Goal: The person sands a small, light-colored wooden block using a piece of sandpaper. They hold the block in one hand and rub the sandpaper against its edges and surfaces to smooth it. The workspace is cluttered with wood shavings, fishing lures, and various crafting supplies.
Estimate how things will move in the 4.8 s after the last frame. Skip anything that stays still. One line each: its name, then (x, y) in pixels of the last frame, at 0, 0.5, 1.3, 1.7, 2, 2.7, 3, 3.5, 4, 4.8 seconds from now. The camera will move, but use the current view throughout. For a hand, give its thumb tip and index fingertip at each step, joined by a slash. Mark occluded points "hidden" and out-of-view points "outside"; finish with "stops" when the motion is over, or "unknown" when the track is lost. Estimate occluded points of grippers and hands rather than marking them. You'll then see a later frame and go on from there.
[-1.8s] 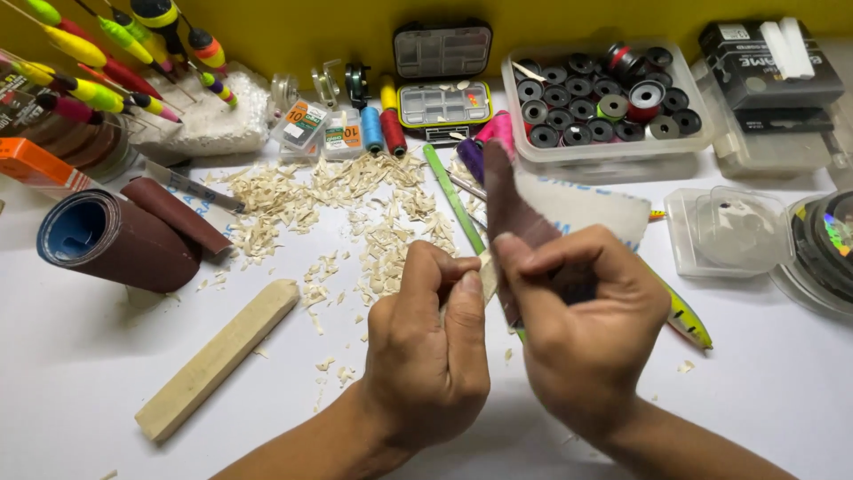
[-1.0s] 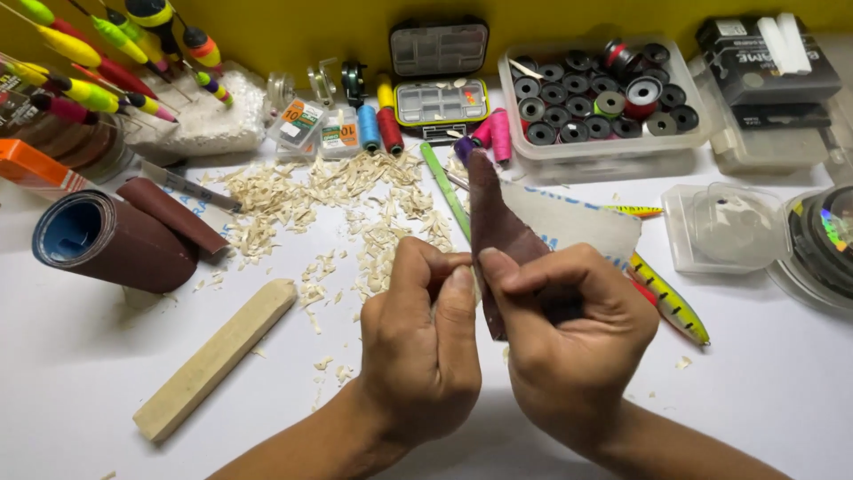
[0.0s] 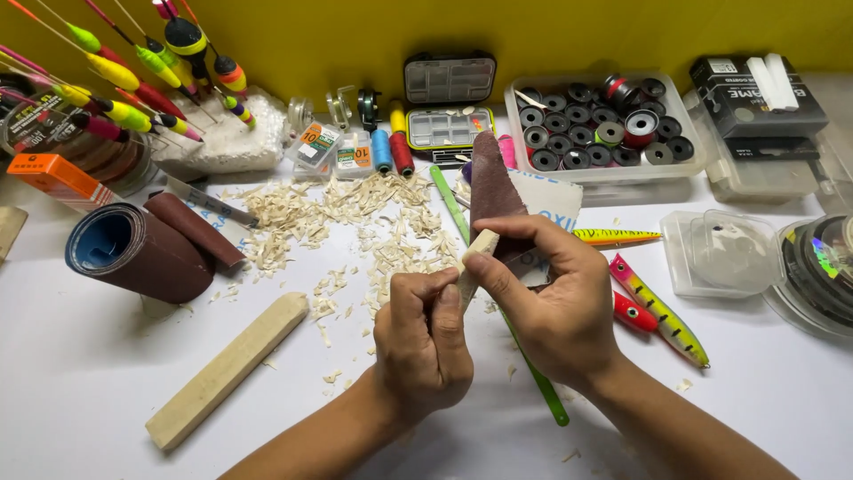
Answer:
small carved wooden block: (473, 265) (471, 272) (453, 267) (455, 269) (457, 272) (443, 281) (442, 272) (460, 260) (459, 247) (460, 249)
folded maroon sandpaper piece: (513, 207) (505, 212) (493, 208) (495, 211) (528, 191) (501, 215) (538, 187) (529, 182) (538, 175) (526, 181)
left hand: (444, 297)/(448, 277) (448, 297)/(450, 276) (462, 268)/(455, 258) (464, 273)/(455, 265) (469, 277)/(458, 263) (457, 274)/(457, 274) (469, 263)/(458, 248) (467, 271)/(458, 244) (450, 256)/(449, 253) (419, 257)/(435, 296)
right hand: (472, 260)/(479, 232) (505, 232)/(479, 236) (482, 239)/(467, 224) (491, 233)/(466, 230) (511, 215)/(497, 206) (497, 246)/(502, 218) (516, 218)/(500, 202) (478, 239)/(499, 188) (490, 225)/(509, 186) (512, 221)/(498, 193)

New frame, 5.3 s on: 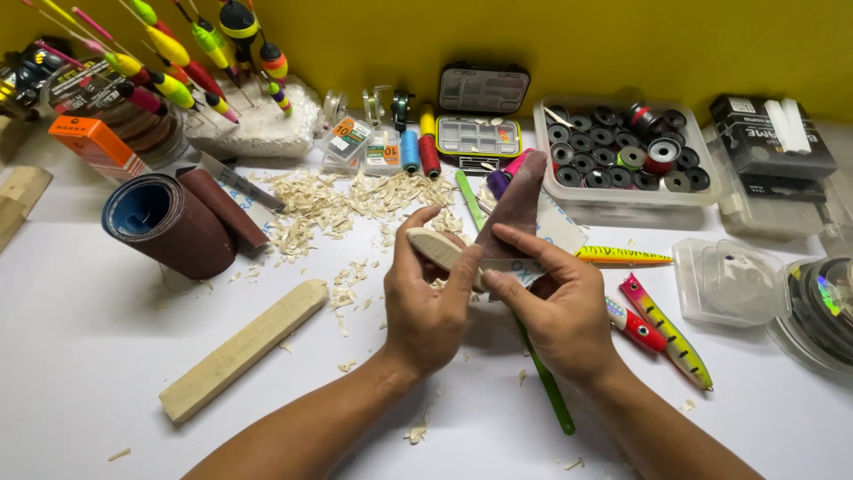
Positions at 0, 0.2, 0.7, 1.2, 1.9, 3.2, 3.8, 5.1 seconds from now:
small carved wooden block: (445, 255) (461, 260) (498, 274) (502, 275) (517, 284) (518, 295) (509, 304) (512, 304)
folded maroon sandpaper piece: (525, 220) (532, 227) (564, 241) (569, 235) (580, 234) (574, 239) (543, 265) (554, 259)
left hand: (473, 248)/(438, 206) (468, 258)/(441, 207) (513, 285)/(517, 250) (508, 283)/(508, 284) (526, 309)/(490, 310) (527, 315)/(495, 315) stops
right hand: (488, 274)/(499, 227) (501, 273)/(508, 237) (525, 274)/(549, 260) (555, 251)/(570, 238) (560, 242)/(580, 236) (557, 251)/(567, 259) (530, 282)/(533, 293) (534, 282)/(542, 294)

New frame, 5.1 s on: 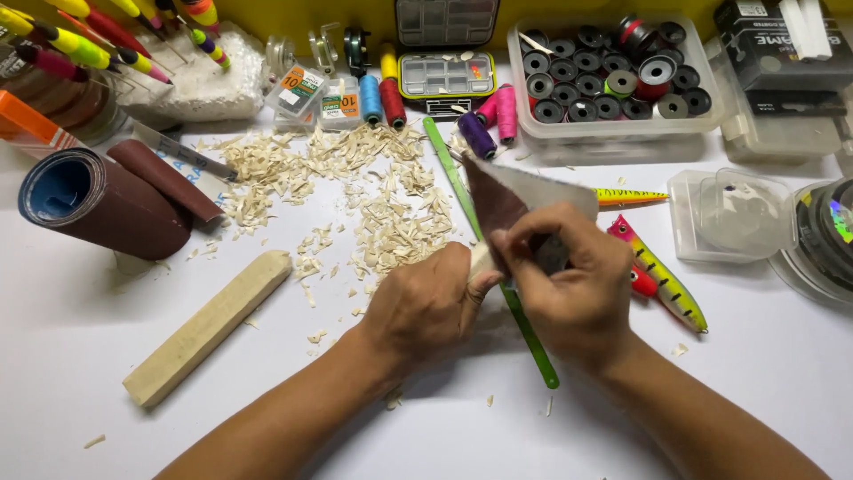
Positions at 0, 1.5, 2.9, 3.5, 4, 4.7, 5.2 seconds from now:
small carved wooden block: (478, 260) (485, 251) (470, 262) (479, 249) (473, 246) (477, 253) (495, 243)
folded maroon sandpaper piece: (517, 207) (539, 189) (508, 223) (533, 187) (522, 201) (533, 197) (572, 177)
left hand: (493, 276)/(462, 278) (492, 274)/(461, 281) (488, 275)/(460, 276) (486, 269)/(460, 278) (482, 262)/(460, 269) (484, 272)/(460, 282) (488, 274)/(463, 285)
right hand: (498, 235)/(505, 248) (522, 211)/(526, 226) (493, 245)/(503, 260) (511, 209)/(524, 218) (503, 224)/(515, 232) (508, 226)/(522, 236) (538, 194)/(560, 207)

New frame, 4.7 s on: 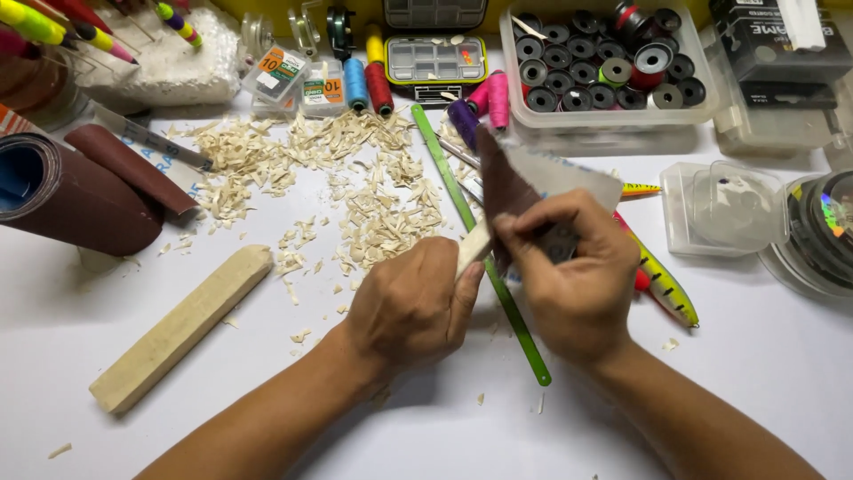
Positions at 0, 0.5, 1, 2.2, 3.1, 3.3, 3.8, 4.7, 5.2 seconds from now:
small carved wooden block: (471, 249) (490, 239) (480, 232) (484, 237) (472, 254) (476, 244) (480, 239) (471, 244) (466, 252)
folded maroon sandpaper piece: (530, 191) (571, 169) (560, 167) (554, 176) (523, 209) (536, 189) (548, 177) (524, 195) (513, 209)
right hand: (504, 221)/(518, 231) (535, 187)/(559, 201) (531, 189)/(547, 196) (526, 195)/(541, 210) (500, 227)/(518, 243) (510, 218)/(525, 230) (516, 199)/(537, 212) (505, 218)/(523, 232) (496, 232)/(513, 244)

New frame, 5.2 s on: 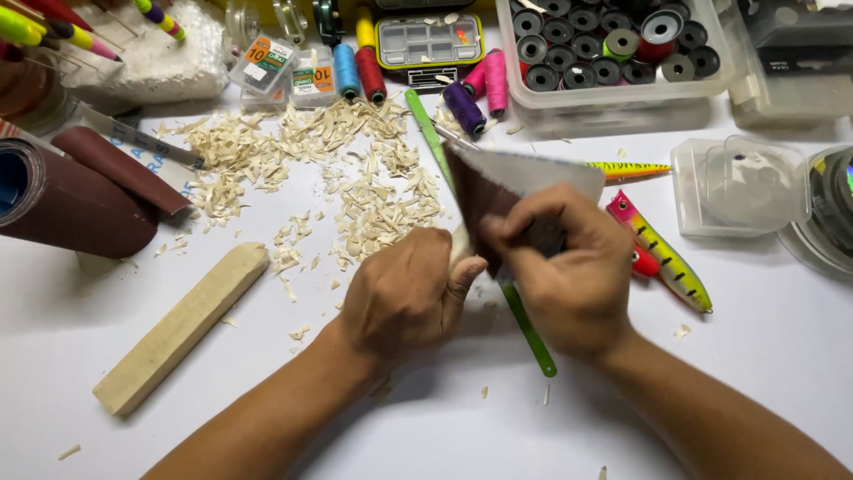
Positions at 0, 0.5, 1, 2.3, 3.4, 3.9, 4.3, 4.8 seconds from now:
small carved wooden block: (460, 245) (459, 247) (462, 251) (440, 234) (443, 254) (438, 261) (455, 247) (453, 245)
folded maroon sandpaper piece: (509, 197) (506, 202) (508, 203) (528, 180) (509, 215) (505, 221) (538, 187) (531, 199)
left hand: (479, 267)/(448, 265) (480, 270)/(451, 266) (484, 276)/(450, 271) (422, 246)/(406, 292) (432, 260)/(421, 303) (438, 263)/(431, 303) (432, 263)/(426, 303) (431, 262)/(423, 302)
right hand: (491, 222)/(509, 234) (488, 229)/(506, 242) (487, 228)/(509, 245) (503, 209)/(522, 213) (483, 245)/(504, 262) (480, 253)/(499, 271) (507, 213)/(526, 229) (494, 225)/(514, 245)

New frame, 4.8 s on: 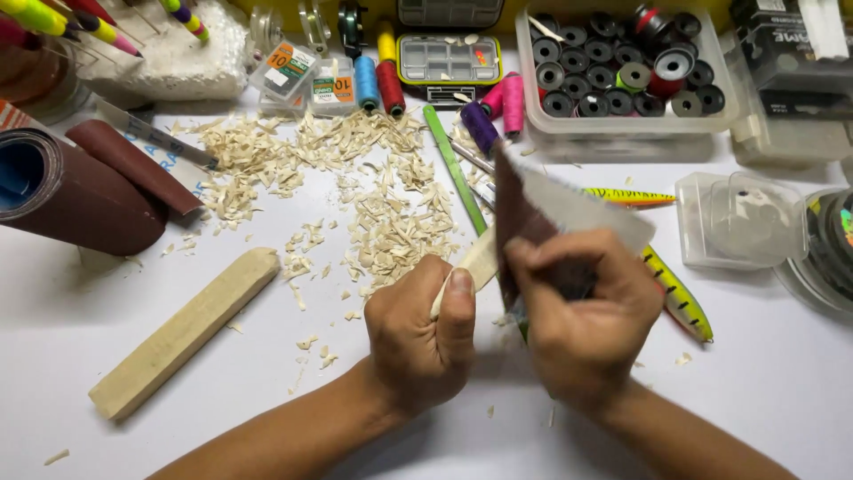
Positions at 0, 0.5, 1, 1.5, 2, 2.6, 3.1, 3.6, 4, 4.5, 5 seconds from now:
folded maroon sandpaper piece: (553, 224) (546, 238) (540, 241) (543, 244) (534, 253) (566, 210) (563, 208) (573, 202) (537, 245) (533, 232) (532, 245)
right hand: (514, 247)/(534, 268) (509, 267)/(530, 285) (508, 268)/(522, 291) (510, 270)/(524, 296) (501, 280)/(511, 301) (531, 228)/(543, 253) (531, 227)/(540, 249) (534, 217)/(546, 240) (509, 272)/(517, 293) (509, 258)/(518, 278) (507, 269)/(516, 287)

